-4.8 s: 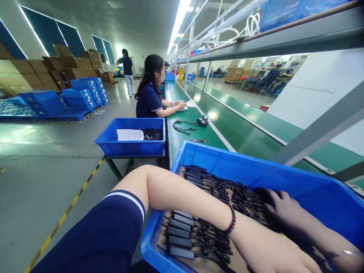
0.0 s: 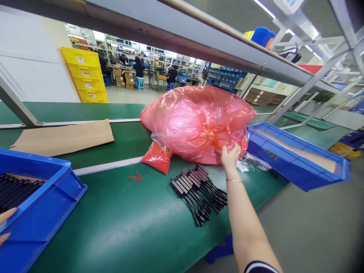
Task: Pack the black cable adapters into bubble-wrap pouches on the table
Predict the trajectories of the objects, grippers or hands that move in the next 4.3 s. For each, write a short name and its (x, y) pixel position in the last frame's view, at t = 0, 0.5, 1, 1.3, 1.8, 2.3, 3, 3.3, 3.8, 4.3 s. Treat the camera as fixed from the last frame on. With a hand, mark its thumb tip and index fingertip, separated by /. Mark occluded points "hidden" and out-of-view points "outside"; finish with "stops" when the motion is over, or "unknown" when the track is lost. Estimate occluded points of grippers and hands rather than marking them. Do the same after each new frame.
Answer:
bunch of black cable adapters: (198, 193) (198, 193) (194, 197) (168, 226) (93, 245) (85, 244) stops
black cable adapter: hidden hidden hidden hidden hidden (134, 197) (112, 209) (109, 213) (110, 214) (107, 212)
large red plastic bag: (199, 123) (197, 123) (168, 134) stops
right hand: (222, 147)/(233, 142) (221, 145)/(219, 142) (187, 187)/(190, 173) (163, 209)/(173, 192) (120, 218)/(125, 194) (134, 212)/(134, 202) (115, 224)/(117, 227) (111, 235)/(115, 232) (111, 233)/(110, 235) (114, 237)/(122, 234)

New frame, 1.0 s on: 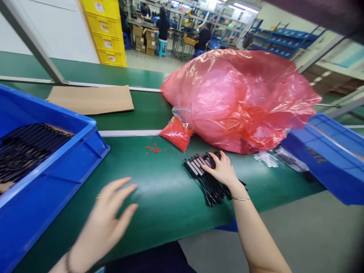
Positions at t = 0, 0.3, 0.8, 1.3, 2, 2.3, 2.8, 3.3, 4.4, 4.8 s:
bunch of black cable adapters: (209, 178) (182, 198) (117, 196) (110, 194) stops
black cable adapter: hidden hidden hidden (151, 166) (133, 171) (131, 174) (131, 176) (128, 173) (143, 181) (143, 181)
left hand: (128, 207)/(133, 187) (171, 230)/(160, 193) (105, 190)/(93, 171) (132, 184)/(139, 169) (125, 169)/(131, 157) (129, 175)/(129, 160) (126, 170)/(131, 160) (133, 179)/(128, 158) (144, 191)/(144, 168) (144, 192)/(145, 168)
right hand: (204, 167)/(210, 155) (178, 182)/(190, 169) (139, 181)/(145, 161) (151, 178)/(151, 170) (135, 184)/(137, 187) (131, 192)/(135, 190) (132, 191)/(130, 192) (134, 194)/(141, 193) (152, 179)/(147, 177) (151, 179)/(147, 176)

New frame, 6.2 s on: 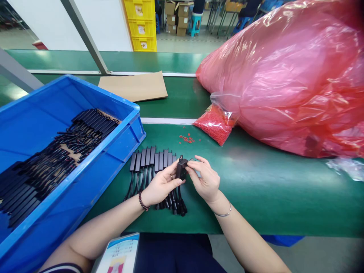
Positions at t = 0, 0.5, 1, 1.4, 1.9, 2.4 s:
black cable adapter: (181, 169) (182, 171) (181, 171) (180, 169) (177, 170) (174, 170)
small clear protective film: hidden hidden (190, 167) (203, 162) (207, 169) (203, 172)
left hand: (183, 181)/(183, 159) (184, 184)/(182, 159) (183, 183)/(180, 156) (182, 179)/(177, 155) (182, 180)/(177, 157) (179, 175)/(177, 159)
right hand: (189, 170)/(187, 166) (191, 169)/(193, 170) (194, 171)/(198, 177) (207, 163)/(212, 170) (212, 169)/(212, 168) (206, 170)/(212, 164)

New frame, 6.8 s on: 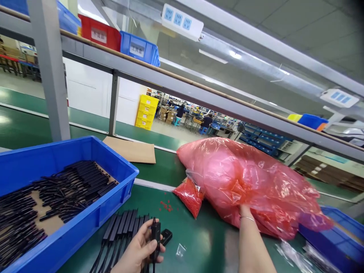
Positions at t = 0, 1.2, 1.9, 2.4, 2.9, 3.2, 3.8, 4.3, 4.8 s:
black cable adapter: (155, 234) (155, 234) (153, 236) (152, 234) (154, 253) (151, 235) (147, 224) (178, 203) (179, 198)
bubble-wrap pouch: hidden hidden (224, 193) (174, 217) (188, 245) (177, 221) (150, 203) (136, 195) (149, 201)
bubble-wrap pouch: hidden hidden hidden (184, 196) (168, 183) (145, 183) stops
left hand: (157, 238)/(156, 221) (157, 238)/(156, 221) (154, 237)/(162, 225) (152, 239)/(161, 227) (149, 259)/(165, 247) (150, 240)/(160, 228) (145, 228)/(153, 213) (136, 212)/(139, 199) (143, 219)/(126, 195)

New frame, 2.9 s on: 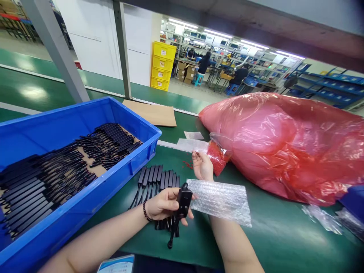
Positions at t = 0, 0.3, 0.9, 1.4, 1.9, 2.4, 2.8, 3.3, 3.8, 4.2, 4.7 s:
black cable adapter: (184, 202) (176, 189) (177, 179) (210, 165) (216, 161) (204, 172) (192, 178) (186, 175) (184, 173) (172, 173) (161, 169)
bubble-wrap pouch: (219, 201) (202, 181) (177, 162) (165, 155) (187, 162) (168, 159) (176, 160) (184, 160) (178, 163) (170, 169) (161, 169)
bubble-wrap pouch: (192, 146) (168, 144) stops
left hand: (180, 206)/(194, 198) (179, 192)/(188, 183) (174, 183)/(180, 171) (164, 169)/(165, 158) (171, 175)/(152, 154) (157, 162)/(154, 158) (160, 163)/(159, 158) (172, 174)/(168, 162) (174, 178)/(172, 165) (172, 173)/(168, 169) (167, 170)/(163, 166)
right hand: (198, 152)/(200, 154) (188, 150)/(187, 149) (188, 172)/(191, 172) (199, 179)/(193, 176) (189, 175)/(192, 167) (193, 183)/(186, 182) (185, 187)/(180, 190) (183, 185)/(185, 193) (180, 186)/(183, 194) (169, 189)/(172, 196) (173, 190)/(177, 197)

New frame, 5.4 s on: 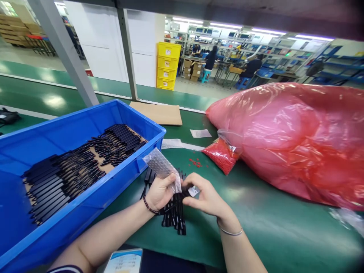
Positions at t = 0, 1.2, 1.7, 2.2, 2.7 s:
black cable adapter: (164, 170) (281, 207) (274, 204) stops
black cable adapter: (191, 187) (191, 187) (190, 188) (195, 184) (192, 177)
bubble-wrap pouch: (163, 169) (281, 207) (275, 204) stops
left hand: (177, 176)/(176, 175) (176, 171)/(174, 170) (182, 177)/(183, 175) (195, 194)/(195, 191) (190, 191)/(187, 176)
right hand: (184, 196)/(185, 187) (279, 198)/(283, 197) (199, 196)/(191, 182) (193, 192)/(198, 190) (199, 183)/(197, 175)

